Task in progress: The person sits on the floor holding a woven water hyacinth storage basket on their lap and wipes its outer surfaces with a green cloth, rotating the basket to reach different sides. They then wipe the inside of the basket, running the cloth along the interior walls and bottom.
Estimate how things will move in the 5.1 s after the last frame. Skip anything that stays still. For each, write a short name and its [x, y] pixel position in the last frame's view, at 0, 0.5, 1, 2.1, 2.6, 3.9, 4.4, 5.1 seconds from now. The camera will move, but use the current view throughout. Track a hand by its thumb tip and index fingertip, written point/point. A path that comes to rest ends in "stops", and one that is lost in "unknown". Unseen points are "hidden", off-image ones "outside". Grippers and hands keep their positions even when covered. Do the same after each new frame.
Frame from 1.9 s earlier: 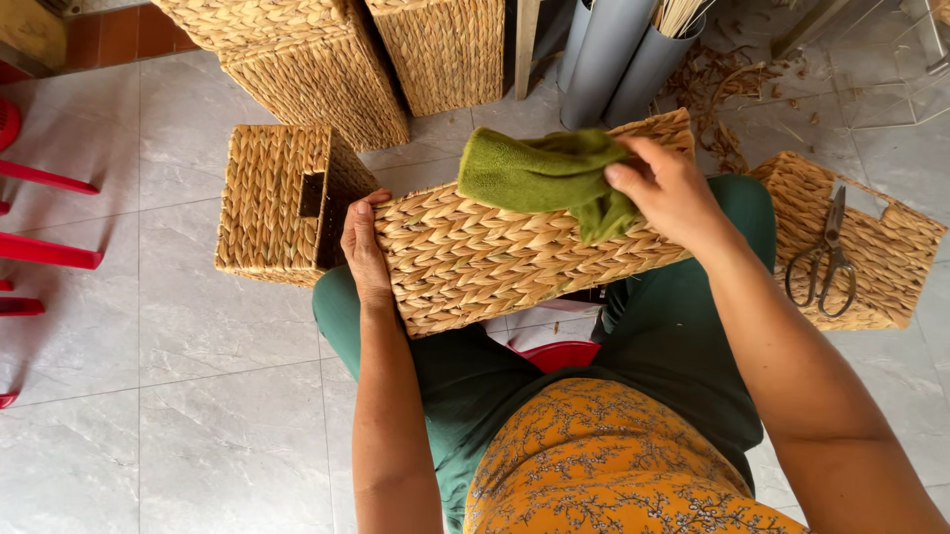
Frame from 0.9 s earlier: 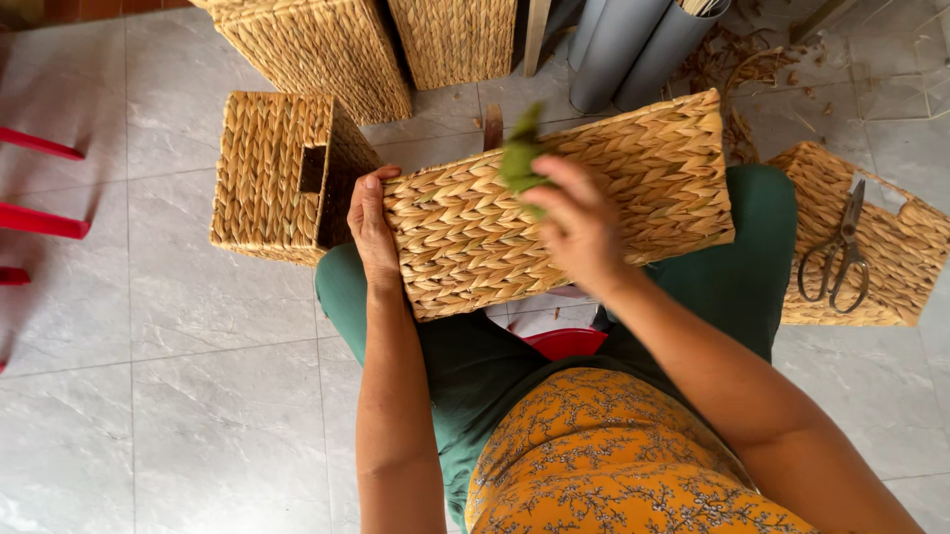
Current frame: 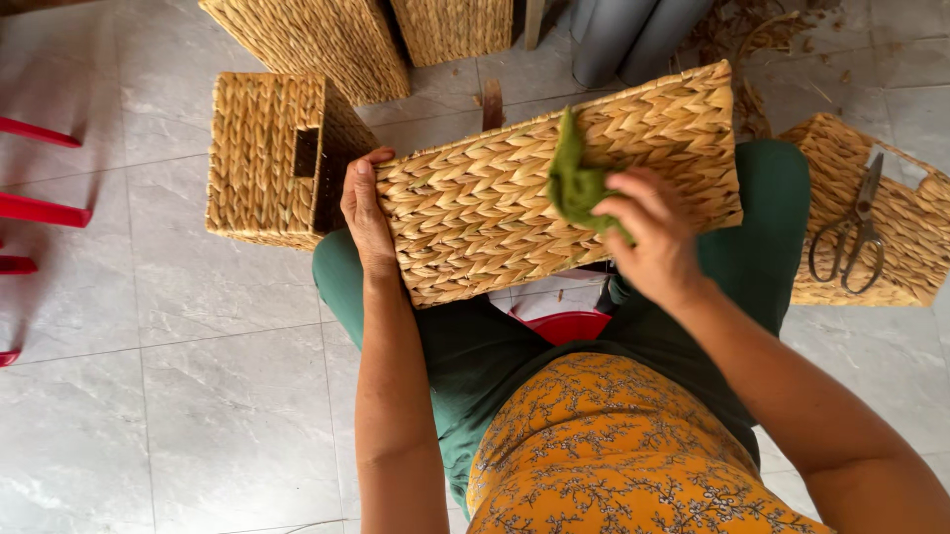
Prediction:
woven water hyacinth basket: [557, 185] [568, 170] [569, 178] [560, 183] [563, 178] [562, 177] [572, 176] [570, 173]
green cloth: [579, 181] [418, 262] [670, 169] [671, 112] [420, 181] [494, 237] [606, 188] [541, 179]
right hand: [609, 224]/[606, 210] [464, 291]/[437, 280] [704, 205]/[691, 179] [704, 146]/[694, 127] [445, 226]/[435, 214] [555, 277]/[536, 258] [620, 214]/[615, 197] [541, 210]/[516, 187]

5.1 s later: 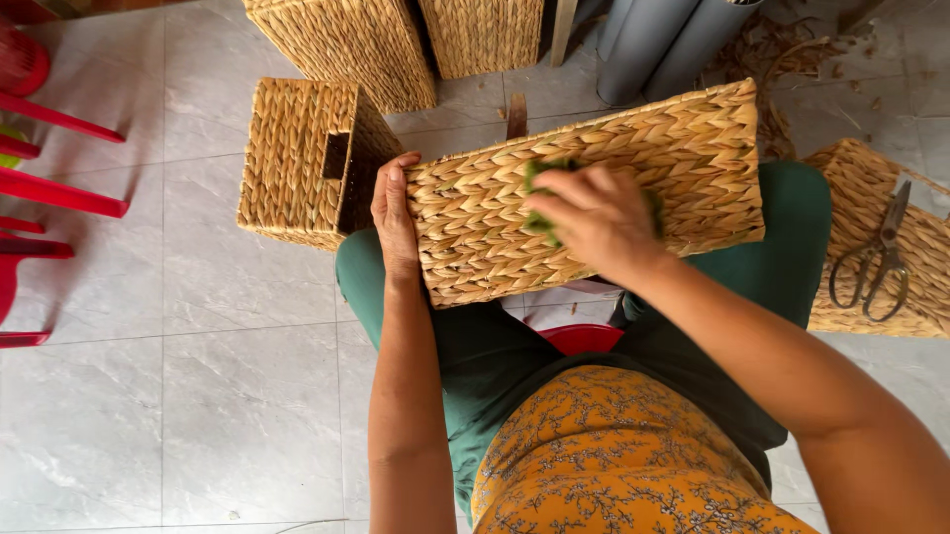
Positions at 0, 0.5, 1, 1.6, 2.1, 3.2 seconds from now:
green cloth: [557, 200] [646, 176] [544, 172] [693, 179] [511, 261] [603, 243]
left hand: [393, 171]/[417, 162] [391, 171]/[420, 161] [390, 172]/[419, 161] [396, 167]/[421, 159] [389, 167]/[416, 158] [414, 145]/[420, 133]
right hand: [555, 230]/[532, 207] [579, 161]/[573, 154] [507, 205]/[473, 196] [615, 185]/[623, 180] [474, 326]/[453, 302] [534, 294]/[524, 273]

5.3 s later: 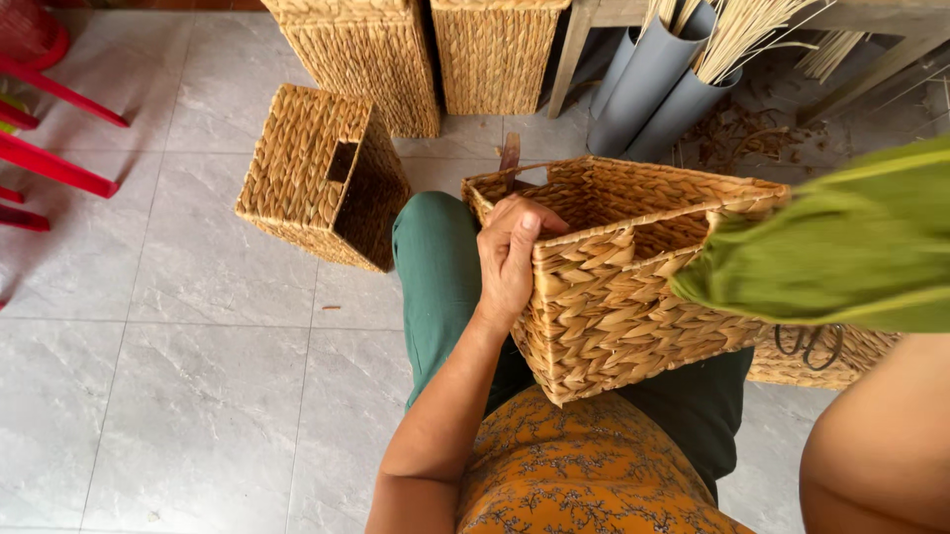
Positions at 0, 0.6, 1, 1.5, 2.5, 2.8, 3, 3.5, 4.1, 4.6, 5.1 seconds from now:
woven water hyacinth basket: [616, 270] [622, 272] [636, 265] [633, 274] [630, 274] [630, 273] [635, 260] [627, 273] [630, 265] [629, 271] [632, 262]
green cloth: hidden [666, 278] [486, 337] [705, 271] [675, 290] [678, 280] [535, 351] [662, 337] [558, 349] [668, 328] [565, 351]
left hand: [530, 213]/[547, 230] [536, 233]/[533, 251] [523, 222]/[528, 241] [537, 223]/[523, 246] [525, 228]/[508, 255] [525, 224]/[511, 252] [515, 216]/[506, 246] [515, 224]/[500, 252] [505, 208]/[495, 239] [521, 223]/[510, 251] [510, 215]/[501, 246]

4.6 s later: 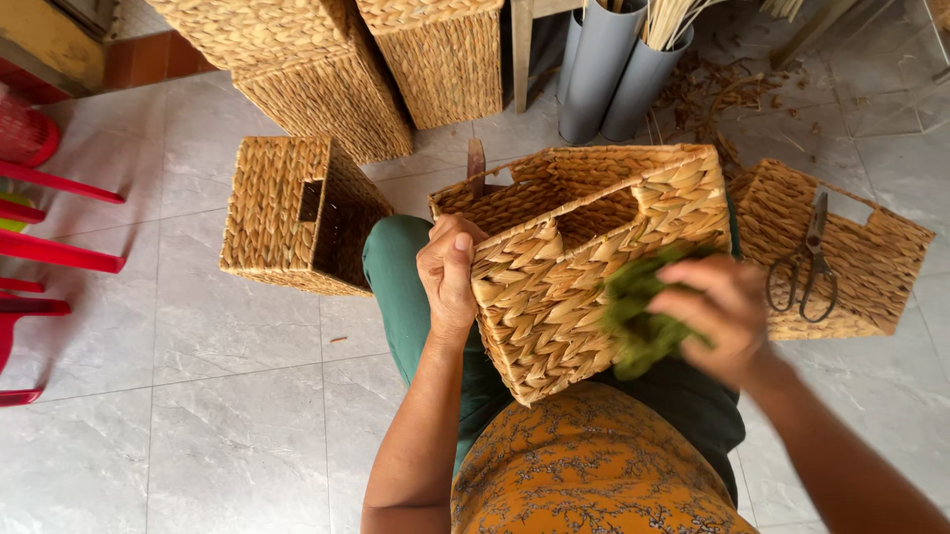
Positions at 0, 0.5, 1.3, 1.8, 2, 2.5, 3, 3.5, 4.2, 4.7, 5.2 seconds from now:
woven water hyacinth basket: [586, 260] [590, 250] [587, 256] [591, 252] [580, 261] [591, 250] [576, 261] [577, 257] [562, 253] [575, 245] [562, 250]
green cloth: [646, 309] [539, 351] [625, 274] [513, 317] [664, 231] [501, 338] [660, 281] [556, 317] [644, 279] [536, 334] [693, 277]
left hand: [467, 233]/[468, 261] [457, 227]/[459, 257] [460, 233]/[476, 254] [457, 227]/[464, 255] [465, 232]/[464, 260] [450, 228]/[471, 246] [458, 231]/[469, 255] [430, 214]/[455, 234] [433, 218]/[461, 237] [426, 214]/[456, 233] [436, 219]/[461, 239]
right hand: [651, 319]/[647, 309] [541, 378]/[528, 363] [642, 288]/[631, 263] [529, 320]/[525, 303] [691, 232]/[674, 216] [512, 380]/[491, 353] [666, 287]/[674, 272] [540, 373]/[539, 333] [633, 297]/[640, 274] [477, 431]/[468, 409] [630, 283]/[631, 255]

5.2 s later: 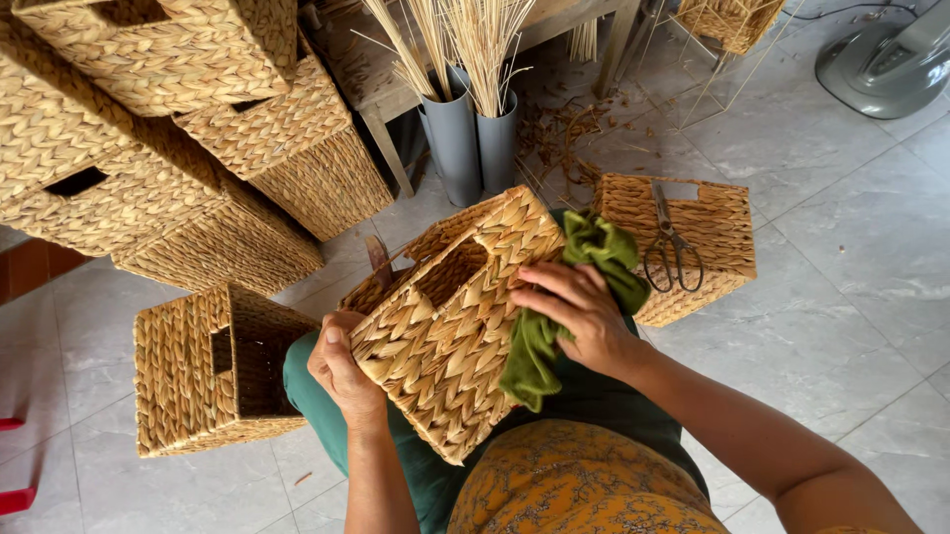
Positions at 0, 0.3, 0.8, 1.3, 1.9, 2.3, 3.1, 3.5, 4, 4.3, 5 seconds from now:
woven water hyacinth basket: [457, 314] [457, 315] [469, 317] [454, 318] [469, 307] [460, 318] [469, 309] [465, 323] [469, 332] [419, 356] [420, 292]
green cloth: [572, 297] [535, 293] [465, 335] [523, 277] [385, 423] [530, 292] [424, 435] [539, 308] [613, 282] [597, 298] [602, 237]
left hand: [329, 330]/[364, 338] [322, 332]/[359, 336] [326, 338]/[362, 347] [323, 335]/[358, 343] [317, 338]/[365, 341] [329, 336]/[365, 346] [324, 338]/[360, 347] [392, 296]/[385, 273] [496, 238]/[485, 256] [362, 272]/[371, 278] [205, 329]/[243, 347]
right hand: [528, 321]/[513, 298] [531, 285]/[496, 275] [458, 366]/[429, 322] [516, 278]/[515, 250] [409, 451]/[388, 432] [516, 282]/[529, 247] [446, 429]/[439, 422] [552, 303]/[558, 279] [622, 262]/[610, 243] [602, 274]/[591, 260] [606, 212]/[589, 207]

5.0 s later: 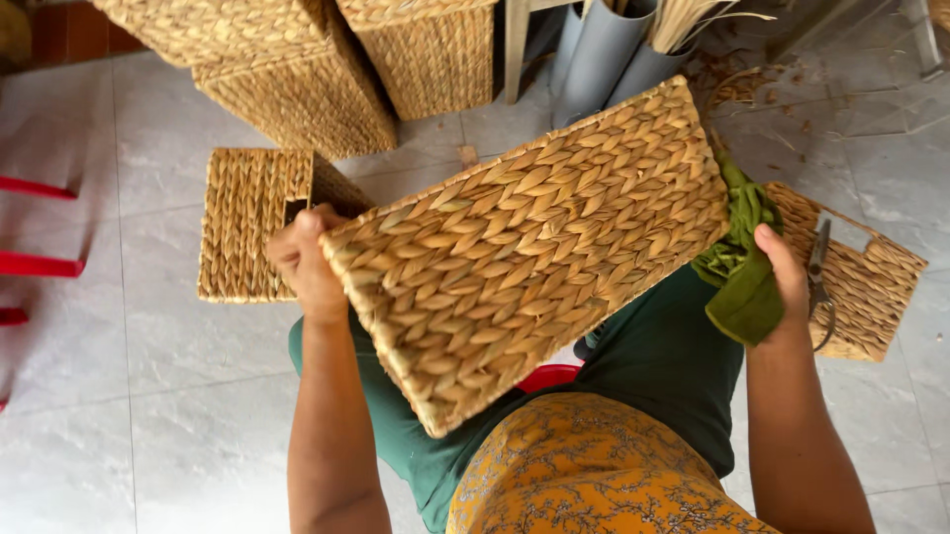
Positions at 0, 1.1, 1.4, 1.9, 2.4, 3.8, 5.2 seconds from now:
woven water hyacinth basket: [531, 249] [518, 241] [510, 240] [513, 238] [512, 237] [477, 248] [488, 251]
green cloth: [742, 255] [396, 235] [381, 273] [598, 180] [383, 287] [564, 253] [546, 266]
left hand: [308, 220]/[334, 245] [343, 203]/[349, 236] [338, 209]/[342, 246] [346, 198]/[356, 227] [337, 204]/[351, 226] [318, 209]/[338, 224] [316, 210]/[340, 224]
right hand: [765, 232]/[742, 214] [443, 297]/[431, 249] [432, 305]/[401, 275] [600, 208]/[604, 186] [426, 321]/[394, 291] [588, 281]/[575, 262] [554, 293]/[549, 276]

